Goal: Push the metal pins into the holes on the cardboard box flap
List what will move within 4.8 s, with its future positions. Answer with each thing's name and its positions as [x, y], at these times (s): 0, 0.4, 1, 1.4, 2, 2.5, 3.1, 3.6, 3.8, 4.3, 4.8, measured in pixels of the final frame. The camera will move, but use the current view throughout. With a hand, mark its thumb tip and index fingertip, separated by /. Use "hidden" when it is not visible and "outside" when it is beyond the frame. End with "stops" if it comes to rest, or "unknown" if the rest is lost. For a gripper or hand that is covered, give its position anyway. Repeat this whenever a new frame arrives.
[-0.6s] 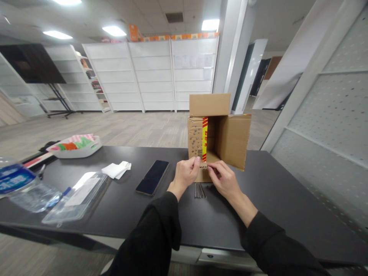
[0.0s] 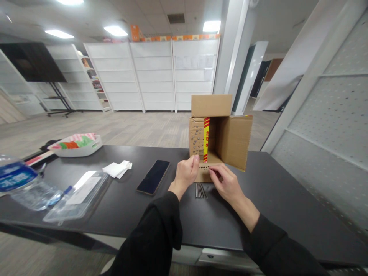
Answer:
thin metal pin: [209, 169] [208, 178] [205, 193] stops
right hand: [211, 172]/[208, 170] [211, 179]/[208, 177] [213, 199]/[209, 199] [211, 199]/[208, 201] [213, 198]/[208, 199] [212, 199]/[207, 200] [211, 198]/[207, 199] [210, 197]/[207, 198] [210, 197]/[207, 198] [212, 196]/[209, 196] [214, 170]/[212, 170]

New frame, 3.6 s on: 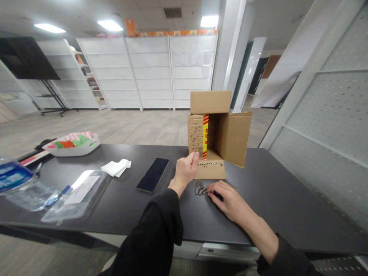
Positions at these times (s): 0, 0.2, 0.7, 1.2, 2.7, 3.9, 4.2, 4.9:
left hand: [197, 154]/[197, 163] [197, 154]/[197, 163] [197, 154]/[197, 163] [196, 153]/[197, 161] [191, 152]/[192, 152] [189, 159]/[195, 161] [190, 162]/[194, 167] [191, 162]/[194, 167]
right hand: [210, 193]/[207, 195] [210, 193]/[207, 195] [211, 192]/[208, 193] [214, 167]/[211, 167] [217, 164]/[214, 164] stops

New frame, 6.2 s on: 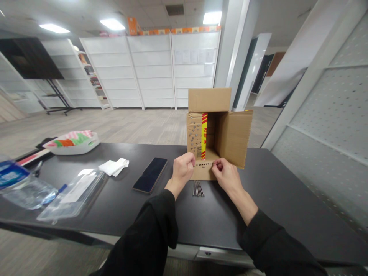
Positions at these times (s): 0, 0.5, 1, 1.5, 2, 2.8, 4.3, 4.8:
thin metal pin: [213, 163] [213, 163] [212, 163] [212, 164] [212, 164] [212, 166] [211, 169] [210, 171]

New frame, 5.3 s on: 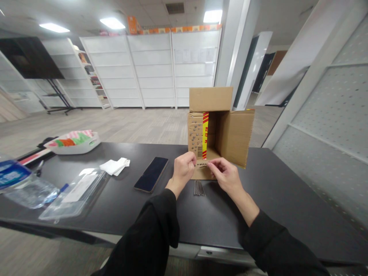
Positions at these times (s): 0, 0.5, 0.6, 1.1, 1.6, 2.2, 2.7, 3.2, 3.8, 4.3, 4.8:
thin metal pin: [209, 166] [209, 162] [210, 161] [209, 164] [206, 175] [205, 189] stops
right hand: [208, 164]/[208, 165] [209, 163]/[212, 168] [210, 164]/[213, 169] [211, 167]/[213, 172] [212, 183]/[209, 183] [210, 193]/[209, 196] stops

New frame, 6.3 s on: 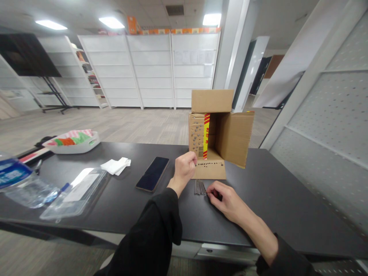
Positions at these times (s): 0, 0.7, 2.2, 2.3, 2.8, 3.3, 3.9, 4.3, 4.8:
left hand: [189, 162]/[193, 166] [189, 162]/[193, 166] [191, 162]/[193, 166] [191, 162]/[194, 166] [194, 161]/[198, 166] [204, 159]/[210, 156] [220, 170]/[224, 157] [225, 179]/[229, 160] [223, 176]/[226, 165]
right hand: [211, 194]/[209, 197] [211, 194]/[209, 196] [210, 173]/[209, 175] [209, 169]/[207, 171] [206, 163]/[204, 160] [206, 167]/[210, 148] [202, 178]/[208, 151] [201, 185]/[202, 155] [201, 181]/[197, 165]

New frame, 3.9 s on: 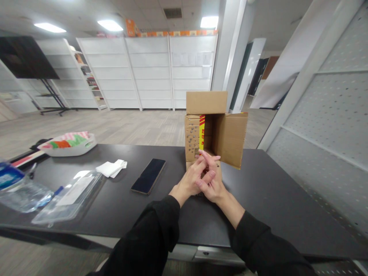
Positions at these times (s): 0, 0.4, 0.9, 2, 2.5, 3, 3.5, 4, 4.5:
left hand: [214, 172]/[219, 158] [220, 181]/[223, 162] [218, 178]/[222, 167] [209, 168]/[217, 163] [195, 158]/[198, 153] [187, 150]/[180, 165] [187, 151]/[183, 164] stops
right hand: [197, 180]/[203, 153] [195, 187]/[197, 156] [196, 183]/[192, 167] [196, 173]/[194, 160] [201, 171]/[210, 149] [194, 190]/[192, 175] [193, 197]/[191, 183] stops

